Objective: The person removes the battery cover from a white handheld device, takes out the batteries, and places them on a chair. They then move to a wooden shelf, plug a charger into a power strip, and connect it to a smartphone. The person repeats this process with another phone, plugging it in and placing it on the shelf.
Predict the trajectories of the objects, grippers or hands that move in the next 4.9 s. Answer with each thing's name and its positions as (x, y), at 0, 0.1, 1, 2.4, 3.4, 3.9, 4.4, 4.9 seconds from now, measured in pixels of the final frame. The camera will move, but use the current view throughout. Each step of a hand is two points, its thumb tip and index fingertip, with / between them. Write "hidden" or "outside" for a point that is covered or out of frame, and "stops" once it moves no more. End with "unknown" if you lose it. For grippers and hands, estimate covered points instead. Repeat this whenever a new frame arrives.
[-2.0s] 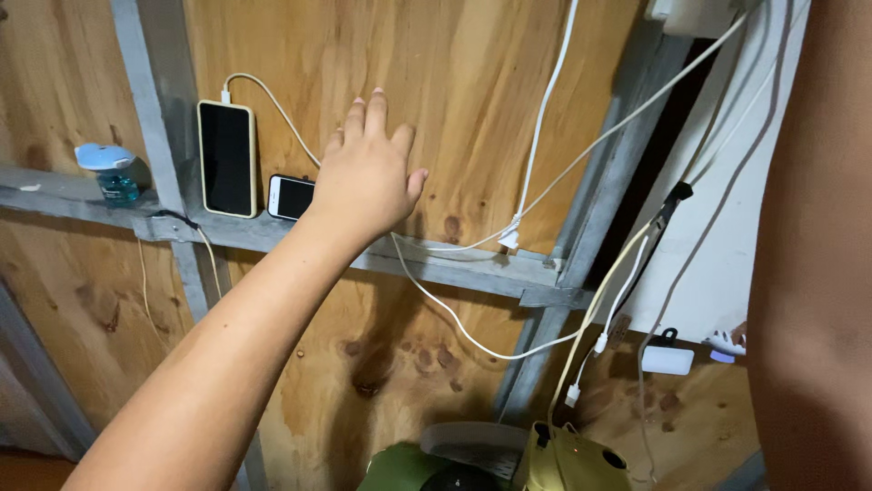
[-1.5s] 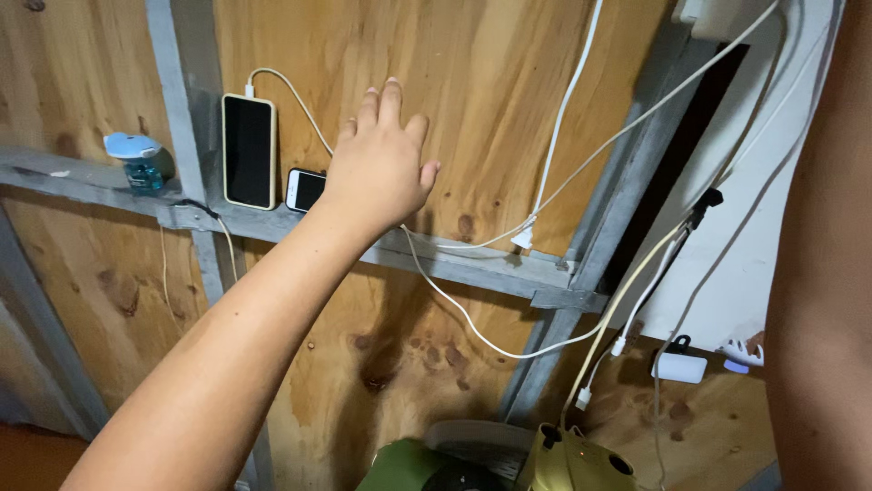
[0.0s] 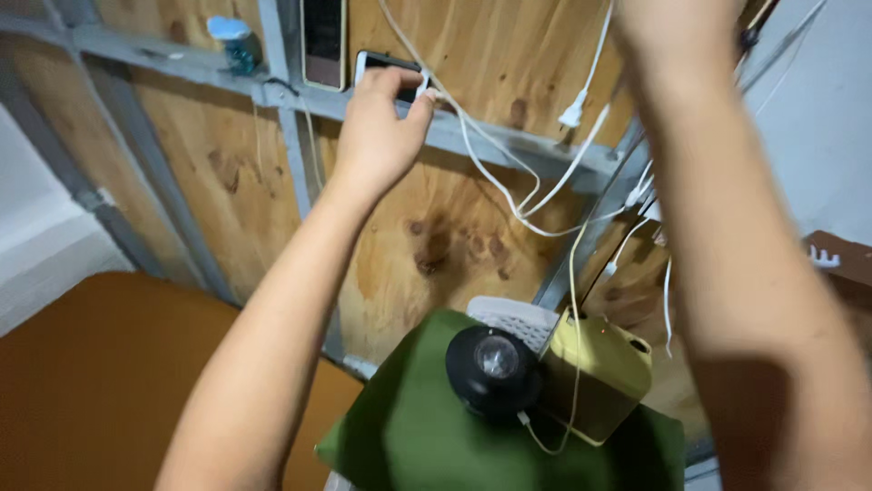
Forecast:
smartphone in a cream case: (324, 38) (324, 38) (324, 38) (324, 38) (411, 78) (388, 50) (326, 120) (294, 209)
white charger adapter: hidden hidden (376, 182) (356, 192) (356, 221) (366, 219) (362, 229) (338, 261)
white charging cable: hidden (491, 238) (476, 166) (526, 248) (585, 268) (482, 307) (517, 284) (384, 339)
left hand: (431, 92)/(418, 79) (422, 119)/(419, 112) (385, 185)/(390, 176) (355, 185)/(365, 184) (359, 223)/(363, 215) (365, 214)/(340, 186) (346, 214)/(374, 205) (309, 238)/(342, 225)

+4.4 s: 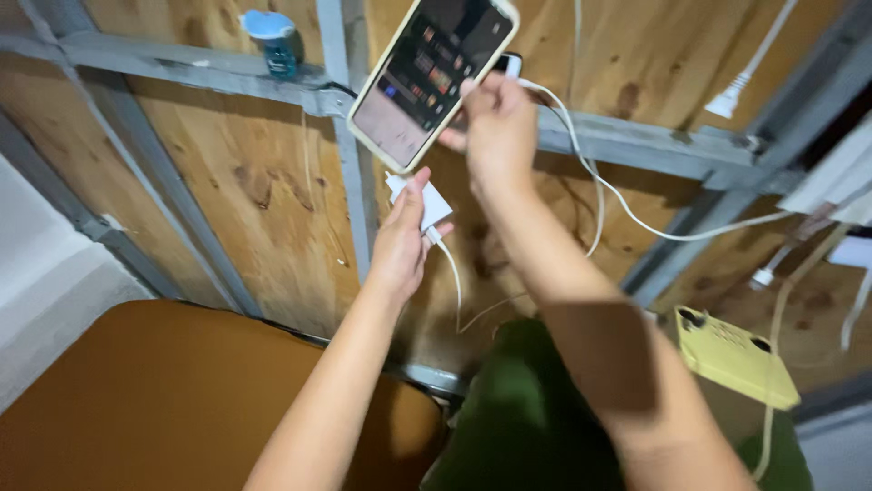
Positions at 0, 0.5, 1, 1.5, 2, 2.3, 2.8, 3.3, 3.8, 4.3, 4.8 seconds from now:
smartphone in a cream case: (433, 78) (399, 183) (388, 229) (394, 243) (405, 246) (397, 245) (426, 276) (455, 288) (481, 289) (524, 298) (531, 311)
white charger adapter: (421, 202) (400, 238) (369, 261) hidden hidden hidden hidden hidden (442, 237) (477, 270) (485, 281)
white charging cable: (594, 248) (448, 315) (458, 345) (443, 347) (441, 359) (437, 365) (452, 363) (461, 364) (461, 366) (470, 370) (459, 390)
left hand: (408, 186)/(428, 174) (370, 215)/(400, 199) (333, 227)/(371, 221) (345, 225)/(379, 221) (360, 229)/(387, 224) (351, 227)/(389, 234) (382, 244)/(421, 245) (417, 244)/(452, 239) (445, 240)/(478, 243) (500, 297)/(517, 287) (508, 337)/(514, 309)
right hand: (468, 80)/(462, 77) (437, 199)/(427, 203) (471, 256)/(476, 236) (456, 297)/(464, 268) (461, 302)/(462, 290) (458, 312)/(465, 292) (485, 273)/(480, 262) (507, 281)/(496, 269) (518, 277)/(513, 267) (553, 271)/(526, 260) (558, 284)/(531, 273)

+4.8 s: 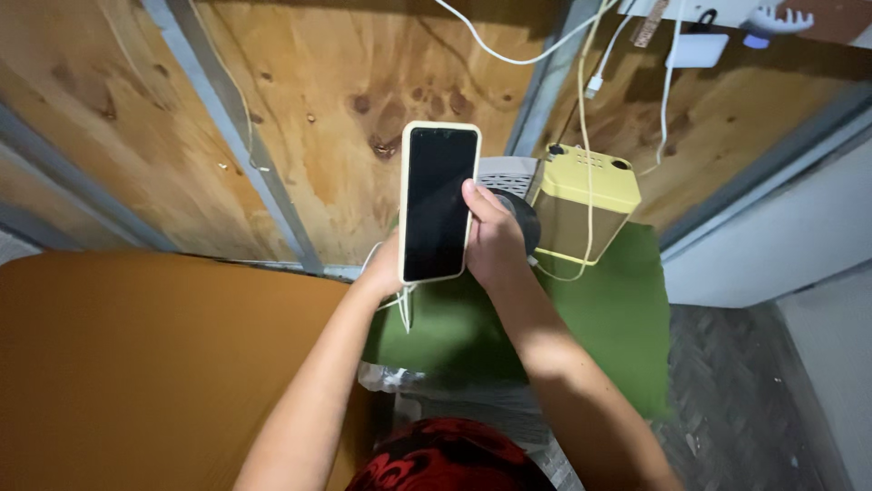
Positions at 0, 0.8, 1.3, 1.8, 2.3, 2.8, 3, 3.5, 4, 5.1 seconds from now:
smartphone in a cream case: (439, 202) (687, 225) (577, 299) (548, 297) (540, 292) (570, 281) stops
white charger adapter: (405, 201) (421, 214) (442, 211) (459, 207) (457, 202) (456, 197) (454, 196) (361, 182) (315, 172) (299, 170)
white charging cable: (405, 311) (425, 306) (437, 304) (445, 296) (443, 292) (442, 287) (438, 284) (382, 281) (368, 301) (410, 315)
left hand: (439, 250)/(440, 224) (440, 220)/(442, 224) (467, 218)/(465, 220) (481, 221)/(479, 221) (479, 215)/(475, 219) (479, 211)/(476, 210) (477, 213)/(474, 210) (368, 192)/(340, 134) (320, 181)/(287, 166) (311, 170)/(287, 160)
right hand: (471, 184)/(444, 180) (711, 233)/(696, 226) (589, 288)/(585, 289) (556, 282)/(548, 285) (551, 285)/(550, 286) (606, 201)/(607, 188) (493, 194)/(505, 163) (430, 166)/(429, 150) (368, 197)/(359, 193) (329, 207)/(327, 193)

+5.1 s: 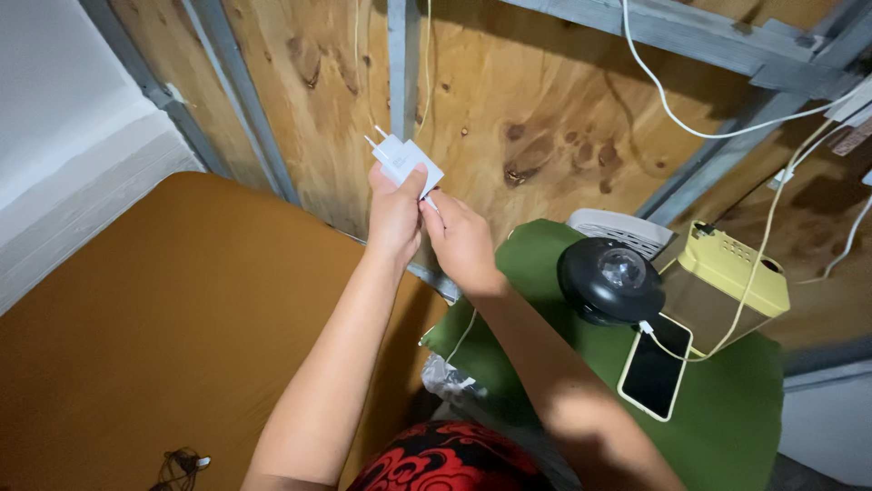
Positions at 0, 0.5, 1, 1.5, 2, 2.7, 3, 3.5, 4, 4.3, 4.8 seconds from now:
white charger adapter: (407, 165) (405, 177) (417, 174) (410, 189) (450, 195) (522, 218) (563, 222) (606, 237) (671, 242) (681, 254) (661, 232)
white charging cable: (465, 333) (456, 278) (420, 294) (419, 282) (442, 279) (491, 328) (511, 330) (659, 238) (548, 294) (554, 284) (558, 290)
left hand: (418, 168)/(399, 153) (409, 174)/(413, 158) (419, 176)/(424, 153) (417, 194)/(416, 168) (463, 201)/(455, 176) (537, 220)/(528, 200) (576, 226)/(565, 203) (621, 240)/(609, 219) (677, 263)/(666, 224) (682, 268)/(685, 237) (670, 248)/(654, 215)
right hand: (423, 206)/(425, 193) (486, 158)/(472, 155) (475, 116)/(458, 105) (640, 93)/(629, 78) (638, 203)/(636, 192) outside outside (799, 243)/(810, 201) (788, 213)/(777, 172) (781, 203)/(767, 169) (776, 207)/(759, 187)

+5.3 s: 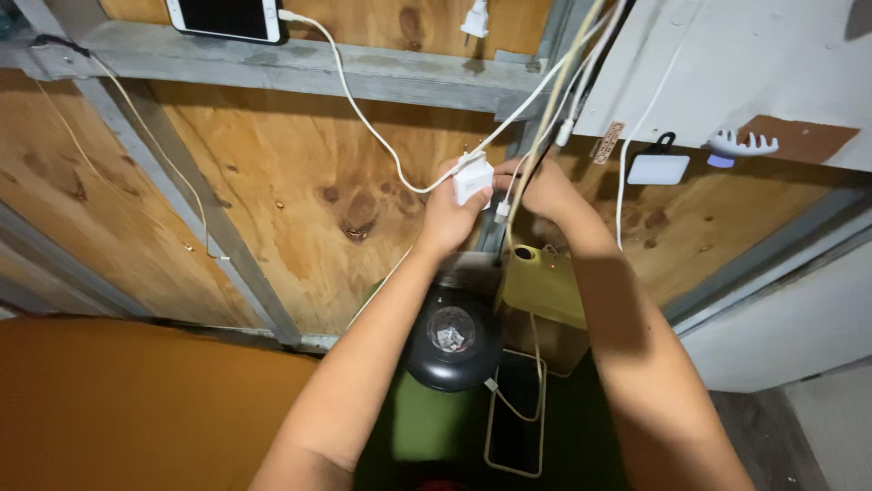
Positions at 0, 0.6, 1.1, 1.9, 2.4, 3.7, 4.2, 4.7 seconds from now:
white charger adapter: (473, 180) (478, 188) (471, 194) (453, 213) (433, 189) (545, 85) (553, 74) (569, 80)
white charging cable: (384, 280) (475, 125) (565, 65) (490, 128) (502, 136) (570, 163) stops
left hand: (486, 192)/(469, 161) (493, 205)/(477, 173) (484, 212)/(468, 179) (462, 227)/(447, 195) (442, 193)/(431, 164) (537, 104)/(526, 55) (535, 92)/(515, 74) (543, 122)/(547, 65)
right hand: (495, 182)/(496, 173) (548, 71)/(551, 68) (656, 43)/(652, 31) (616, 137)/(616, 132) (598, 160)/(600, 150) (601, 212)/(610, 189) (596, 214)/(600, 192) (594, 214)/(596, 199)

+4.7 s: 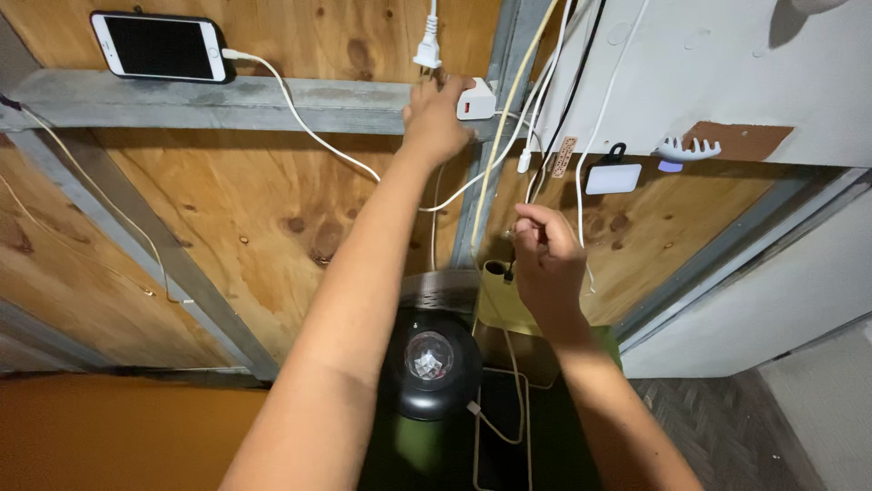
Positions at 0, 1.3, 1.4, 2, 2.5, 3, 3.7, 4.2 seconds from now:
white charger adapter: (474, 100) (458, 94) (461, 98) (466, 97) (454, 96) (455, 70) stops
left hand: (473, 137)/(468, 84) (456, 104)/(458, 80) (450, 106)/(462, 81) (461, 103)/(462, 89) (450, 109)/(453, 94) (407, 123)/(413, 113) (334, 101)/(339, 90) (366, 59)/(373, 43)
right hand: (522, 223)/(523, 208) (514, 225)/(509, 213) (514, 224)/(508, 214) (506, 225)/(499, 215) (507, 226)/(502, 216) (524, 177)/(523, 165) (583, 132)/(596, 104) (637, 100)/(656, 63)

